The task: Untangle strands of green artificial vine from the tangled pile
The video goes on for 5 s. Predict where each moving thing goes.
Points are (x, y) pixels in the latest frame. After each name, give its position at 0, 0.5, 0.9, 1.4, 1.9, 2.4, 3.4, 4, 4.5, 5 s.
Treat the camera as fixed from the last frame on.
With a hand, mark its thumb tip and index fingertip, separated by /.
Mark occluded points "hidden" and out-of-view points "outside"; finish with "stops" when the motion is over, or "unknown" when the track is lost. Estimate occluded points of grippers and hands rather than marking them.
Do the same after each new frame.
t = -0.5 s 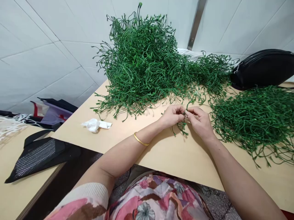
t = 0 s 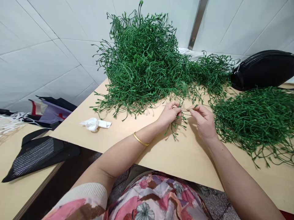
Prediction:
left hand: (183, 110)/(180, 108) (183, 113)/(181, 111) (186, 114)/(187, 109) (190, 110)/(186, 116) (186, 109)/(185, 113) (185, 110)/(181, 115) (185, 109)/(180, 115) (179, 102)/(175, 108) (190, 110)/(185, 116) (186, 111)/(180, 115)
right hand: (190, 110)/(191, 113) (190, 115)/(185, 111) (187, 114)/(182, 114) (185, 116)/(183, 122) unknown

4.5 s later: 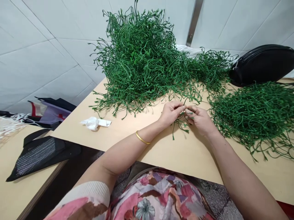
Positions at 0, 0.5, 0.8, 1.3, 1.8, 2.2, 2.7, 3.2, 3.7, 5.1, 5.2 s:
small tangled bunch of green vine strands: (181, 121) (179, 121) (178, 125) (181, 121) (185, 115) (186, 112) (192, 110) (192, 112) (187, 113) (191, 116) (191, 118)
left hand: (188, 107)/(183, 113) (185, 108)/(179, 112) (184, 109)/(179, 113) (189, 109)/(185, 114) (190, 99)/(188, 101) (183, 96)/(184, 98) (196, 106)/(192, 106) (189, 106)/(190, 108) (189, 104)/(189, 105) (192, 107)/(190, 109) (193, 108)/(191, 111)
right hand: (184, 112)/(183, 110) (184, 118)/(183, 121) (184, 125)/(187, 133) (263, 94)/(270, 95) (200, 109)/(196, 105) (193, 111)/(191, 111) (193, 111)/(192, 109) (206, 105)/(202, 103) (193, 111)/(189, 108) (196, 107)/(192, 112) (195, 108)/(192, 113)

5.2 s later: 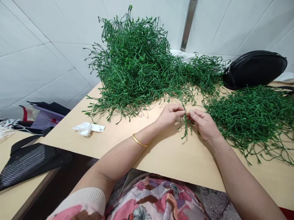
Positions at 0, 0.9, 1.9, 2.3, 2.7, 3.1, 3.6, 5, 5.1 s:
left hand: (187, 113)/(185, 115) (181, 119)/(185, 117) (183, 117)/(182, 115) (181, 118)/(182, 116) (181, 119)/(183, 117) (184, 118)/(181, 117) (185, 115)/(181, 116) (181, 113)/(181, 116) (181, 114)/(181, 116)
right hand: (189, 113)/(186, 117) (189, 115)/(190, 120) (184, 119)/(183, 119) (188, 118)/(185, 118) (187, 119)/(185, 121) (188, 116)/(187, 118) (187, 119)/(186, 117) (187, 114)/(185, 119) (184, 116)/(184, 121)

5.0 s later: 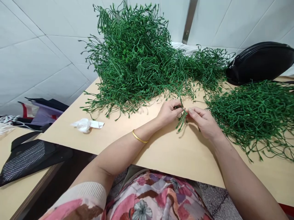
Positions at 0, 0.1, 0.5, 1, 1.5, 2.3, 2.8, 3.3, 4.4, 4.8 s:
small tangled bunch of green vine strands: (182, 118) (181, 118) (185, 121) (182, 121) (180, 114) (182, 118) (179, 113) (183, 114) (176, 110) (183, 113)
left hand: (182, 109)/(181, 112) (181, 110)/(181, 112) (187, 112)/(183, 115) (183, 107)/(177, 111) (185, 103)/(177, 109) (186, 105)/(180, 112) (182, 101)/(182, 108) (187, 105)/(188, 107) (178, 100)/(179, 103) (181, 98)/(186, 103)
right hand: (188, 110)/(186, 116) (185, 112)/(184, 118) (188, 113)/(188, 119) (183, 120)/(186, 128) (192, 109)/(192, 107) (185, 110)/(186, 116) (202, 111)/(201, 109) (184, 113)/(182, 109) (187, 113)/(190, 120) (187, 113)/(185, 111)

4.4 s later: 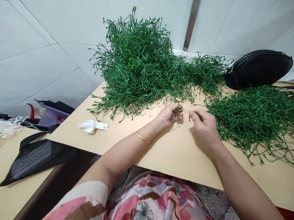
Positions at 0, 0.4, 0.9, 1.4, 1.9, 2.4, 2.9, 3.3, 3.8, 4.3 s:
small tangled bunch of green vine strands: (177, 113) (185, 116) (188, 118) (187, 117) (189, 119) (188, 117) (188, 118) (188, 117) (187, 116) (190, 118)
left hand: (179, 104)/(180, 107) (182, 102)/(188, 107) (189, 115)/(190, 115) (186, 111)/(185, 111) (190, 114)/(187, 114) (186, 111)/(184, 112) (187, 119)/(187, 114) (188, 115)/(185, 114) (185, 111)/(182, 110) (190, 114)/(186, 114)
right hand: (188, 115)/(191, 123) (188, 116)/(186, 114) (190, 114)/(192, 121) (191, 114)/(190, 118) (188, 118)/(189, 118) (194, 110)/(192, 116) (189, 116)/(192, 119) (189, 116)/(191, 121) (215, 107)/(223, 101) (191, 114)/(189, 116)

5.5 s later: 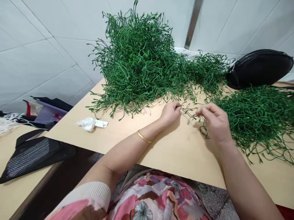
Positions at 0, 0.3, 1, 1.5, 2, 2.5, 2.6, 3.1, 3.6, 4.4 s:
small tangled bunch of green vine strands: (189, 112) (190, 114) (188, 115) (184, 120) (192, 113) (191, 113) (192, 112) (185, 117) (197, 128) (185, 123)
left hand: (180, 107)/(179, 111) (181, 111)/(180, 112) (188, 115)/(185, 116) (183, 106)/(180, 110) (190, 108)/(184, 112) (189, 113)/(186, 116) (189, 111)/(185, 114) (185, 117)/(186, 120) (197, 142)/(196, 140) (184, 114)/(182, 116)
right hand: (201, 111)/(200, 116) (206, 108)/(209, 112) (188, 117)/(187, 115) (187, 121)/(186, 124) (196, 111)/(194, 113) (195, 113)/(191, 113) (195, 114)/(192, 113) (203, 119)/(201, 111) (196, 112)/(193, 117) (194, 106)/(190, 109)

